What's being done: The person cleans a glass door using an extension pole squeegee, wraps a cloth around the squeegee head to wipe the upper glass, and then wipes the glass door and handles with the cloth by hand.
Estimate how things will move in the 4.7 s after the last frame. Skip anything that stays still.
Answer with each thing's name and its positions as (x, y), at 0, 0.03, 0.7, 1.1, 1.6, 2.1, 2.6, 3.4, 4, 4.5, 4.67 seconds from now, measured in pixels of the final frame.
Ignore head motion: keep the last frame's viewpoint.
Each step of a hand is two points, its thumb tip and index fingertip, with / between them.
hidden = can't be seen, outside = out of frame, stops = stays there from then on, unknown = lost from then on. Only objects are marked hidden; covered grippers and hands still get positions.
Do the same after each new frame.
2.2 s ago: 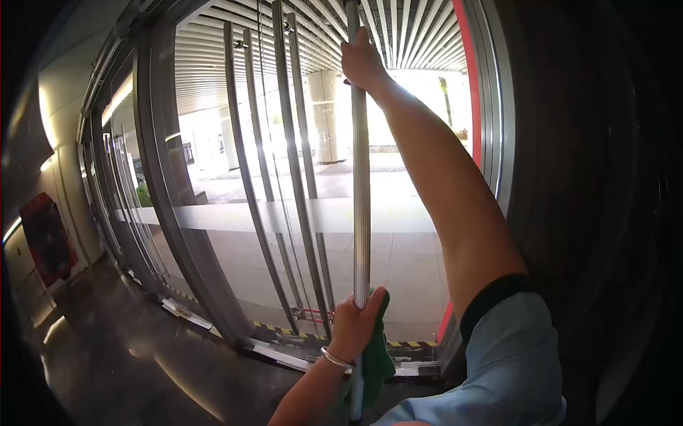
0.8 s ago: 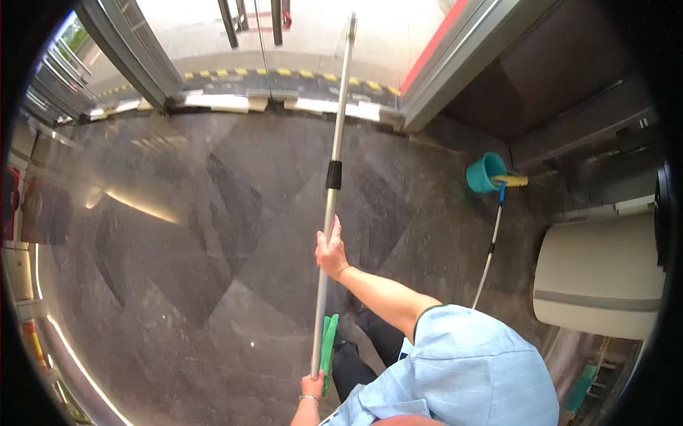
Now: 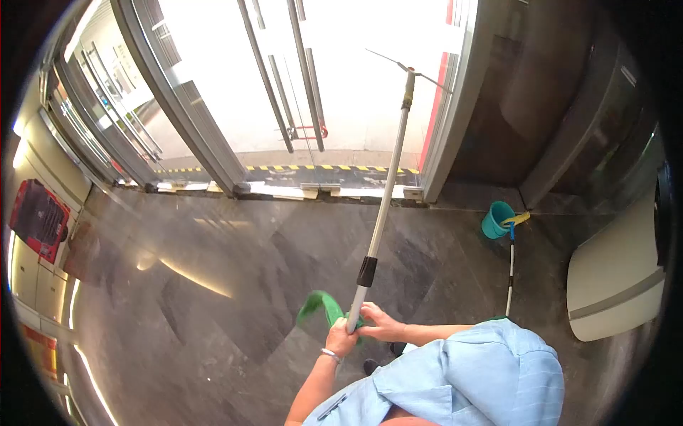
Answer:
extension pole squeegee: (367, 272) (365, 271) (344, 257) (346, 246) (345, 214) (347, 175) (326, 180) (315, 190) (347, 181) (353, 143) (373, 140)
green cloth: (323, 308) (330, 299) (403, 188) (396, 164) (367, 213) (429, 225) (355, 133) (332, 146) (368, 161) (369, 219) (357, 236)
left hand: (362, 331)/(353, 324) (362, 330)/(353, 323) (338, 290)/(331, 295) (325, 289)/(320, 294) (364, 152)/(356, 140) (363, 179)/(354, 186) (366, 198)/(359, 199) (356, 204)/(353, 197) (355, 195)/(349, 195) (364, 156)/(356, 161) (383, 149)/(374, 153)
right hand: (358, 336)/(354, 310) (362, 335)/(356, 307) (411, 166)/(399, 166) (386, 145)/(381, 148) (349, 188)/(347, 190) (429, 222)/(425, 224) (359, 141)/(352, 132) (331, 150)/(329, 148) (365, 149)/(365, 152) (364, 224)/(356, 208) (345, 227)/(334, 221)

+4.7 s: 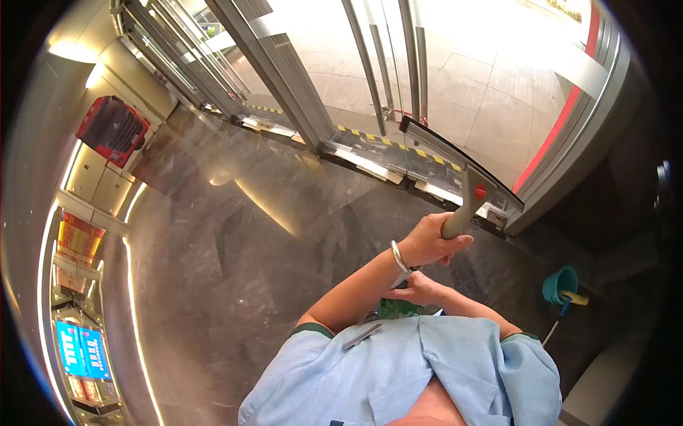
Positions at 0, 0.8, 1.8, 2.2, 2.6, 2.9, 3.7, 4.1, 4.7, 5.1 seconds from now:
extension pole squeegee: (464, 211) (337, 250) (300, 160) outside hidden outside outside outside outside outside
green cloth: (397, 309) (419, 227) (322, 202) (376, 208) (377, 117) (377, 78) (375, 91) (357, 208) (339, 258) (334, 241)
left hand: (467, 242)/(456, 236) (339, 274)/(343, 271) (327, 182)/(326, 186) (366, 209)/(372, 205) (380, 97)/(371, 110) (376, 38)/(372, 56) (378, 60)/(376, 78) (368, 178)/(365, 189) (343, 243)/(336, 253) (343, 218)/(340, 226)
right hand: (388, 297)/(384, 278) (415, 208)/(423, 204) (273, 128)/(271, 100) unknown

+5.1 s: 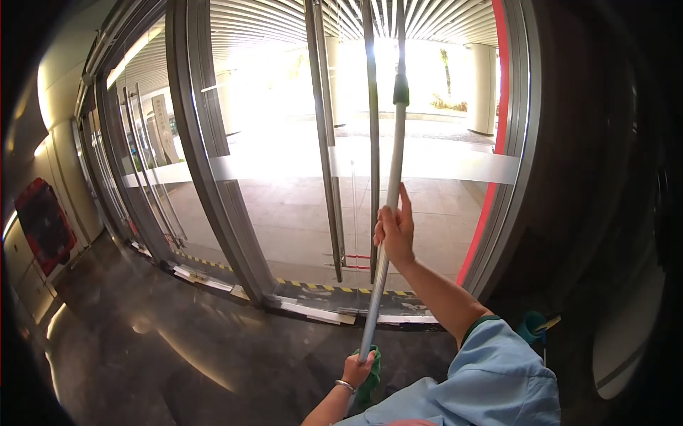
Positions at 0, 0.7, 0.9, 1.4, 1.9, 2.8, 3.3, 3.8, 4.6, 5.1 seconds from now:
extension pole squeegee: (401, 92) (439, 150) (424, 142) (417, 137) (413, 179) (388, 165) (383, 231) (371, 330) (375, 389) (384, 398)
green cloth: (369, 378) (393, 301) (424, 247) (420, 241) (415, 276) (396, 264) (386, 321) (353, 392) outside (356, 410)
left hand: (373, 355)/(368, 364) (410, 307)/(399, 311) (423, 244)/(415, 252) (420, 224)/(418, 237) (416, 260)/(412, 271) (397, 252)/(394, 262) (387, 310)/(385, 316) (368, 391)/(364, 397) outside (385, 413)/(376, 415)
right hand: (386, 210)/(399, 186) (438, 112)/(437, 108) (420, 107)/(419, 104) (414, 107)/(413, 105) (410, 145)/(410, 141) (382, 131)/(384, 131) (379, 191)/(380, 189) (368, 297)/(369, 293) (371, 363)/(372, 363) (386, 383)/(384, 385)

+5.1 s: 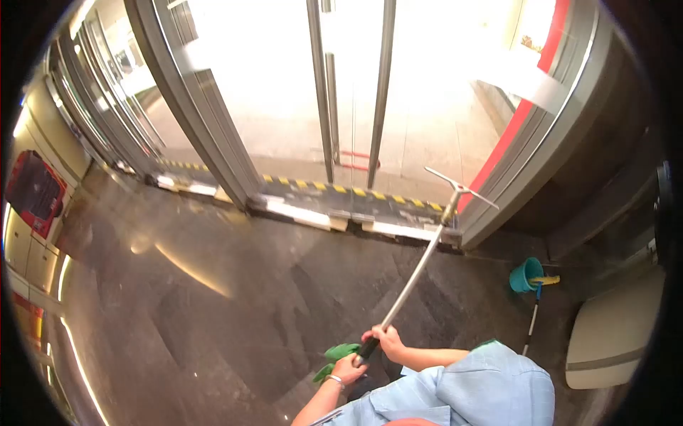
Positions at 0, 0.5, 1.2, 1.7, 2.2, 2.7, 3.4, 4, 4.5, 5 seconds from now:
extension pole squeegee: (369, 346) (408, 358) (391, 339) (328, 364) (267, 397) (252, 410) (268, 409) (287, 373) (300, 258) (319, 70)
green cloth: (336, 357) (385, 374) (464, 335) (561, 273) (532, 260) (495, 224) (485, 228) (493, 113) hidden hidden
left hand: (368, 365)/(358, 364) (403, 375)/(398, 365) (382, 360)/(388, 355) (335, 375)/(327, 366) (275, 407)/(266, 405) (262, 419)/(257, 416) (276, 416)/(267, 412) (299, 379)/(286, 377) (303, 303)/(289, 289) (301, 258)/(296, 273)
right hand: (373, 329)/(370, 330) (383, 366)/(374, 352) (507, 309)/(500, 309) (594, 242)/(589, 240) (572, 217)/(564, 213) (536, 204)/(523, 181) (529, 199)/(505, 162) (489, 278)/(486, 248) (295, 196)/(294, 168) outside

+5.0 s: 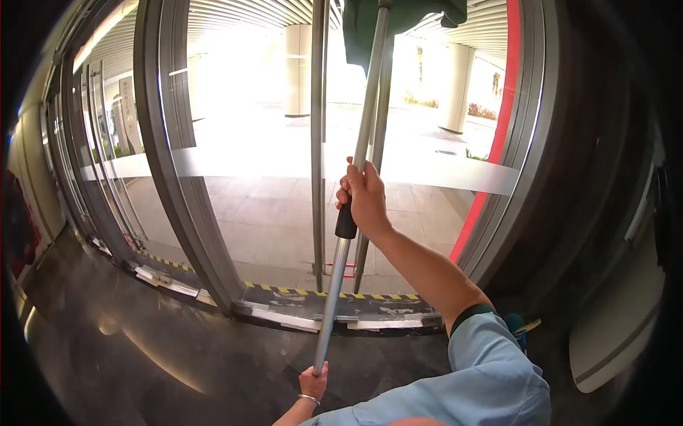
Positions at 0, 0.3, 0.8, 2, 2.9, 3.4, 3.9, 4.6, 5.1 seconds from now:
extension pole squeegee: (347, 222) (333, 150) (327, 217) (360, 154) (313, 187) (290, 91) (267, 112) (278, 90) (259, 244)
green cloth: (390, 16) (337, 15) (373, 15) (372, 16) (442, 3) outside outside outside (302, 15)
left hand: (327, 363)/(322, 374) (313, 328)/(306, 340) (286, 357)/(281, 365) (324, 322)/(319, 334) (291, 355)/(283, 366) (278, 306)/(273, 320) (267, 320)/(262, 330) (272, 310)/(265, 321) (260, 386)/(259, 387)
right hand: (349, 168)/(344, 162) (330, 97)/(331, 108) (333, 158)/(320, 163) (369, 101)/(361, 113) (320, 115)/(306, 122) (287, 54)/(290, 63) (265, 64)/(266, 77) (276, 48)/(278, 56) (255, 187)/(249, 188)

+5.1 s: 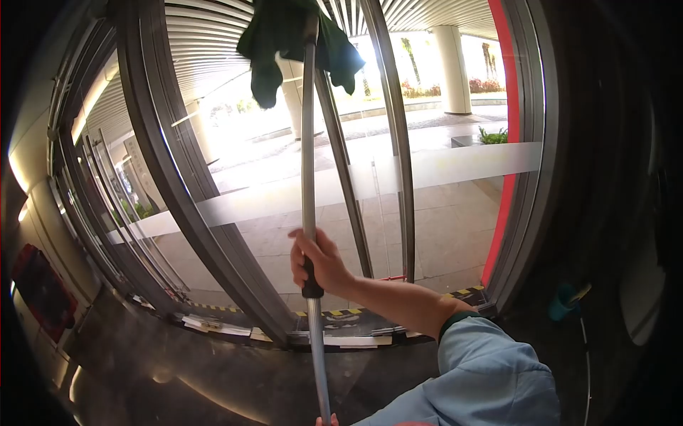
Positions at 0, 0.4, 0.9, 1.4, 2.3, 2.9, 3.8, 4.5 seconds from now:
extension pole squeegee: (312, 285) (311, 196) (321, 298) (280, 222) (279, 262) (279, 197) (286, 380) (401, 403)
green cloth: (293, 40) (344, 14) (305, 39) (253, 8) (243, 76) (248, 37) (130, 153) (351, 210)
left hand: (335, 417)/(333, 417) (341, 382)/(333, 394) (345, 401)/(338, 411) (335, 380)/(332, 389) (323, 403)/(320, 413) (313, 365)/(311, 376) (219, 425)/(208, 415) outside
right hand: (300, 235)/(292, 237) (301, 140)/(289, 145) (311, 251)/(300, 253) (250, 167)/(256, 176) (259, 225)/(269, 227) (261, 157)/(270, 162) (270, 355)/(273, 354) (401, 382)/(401, 380)

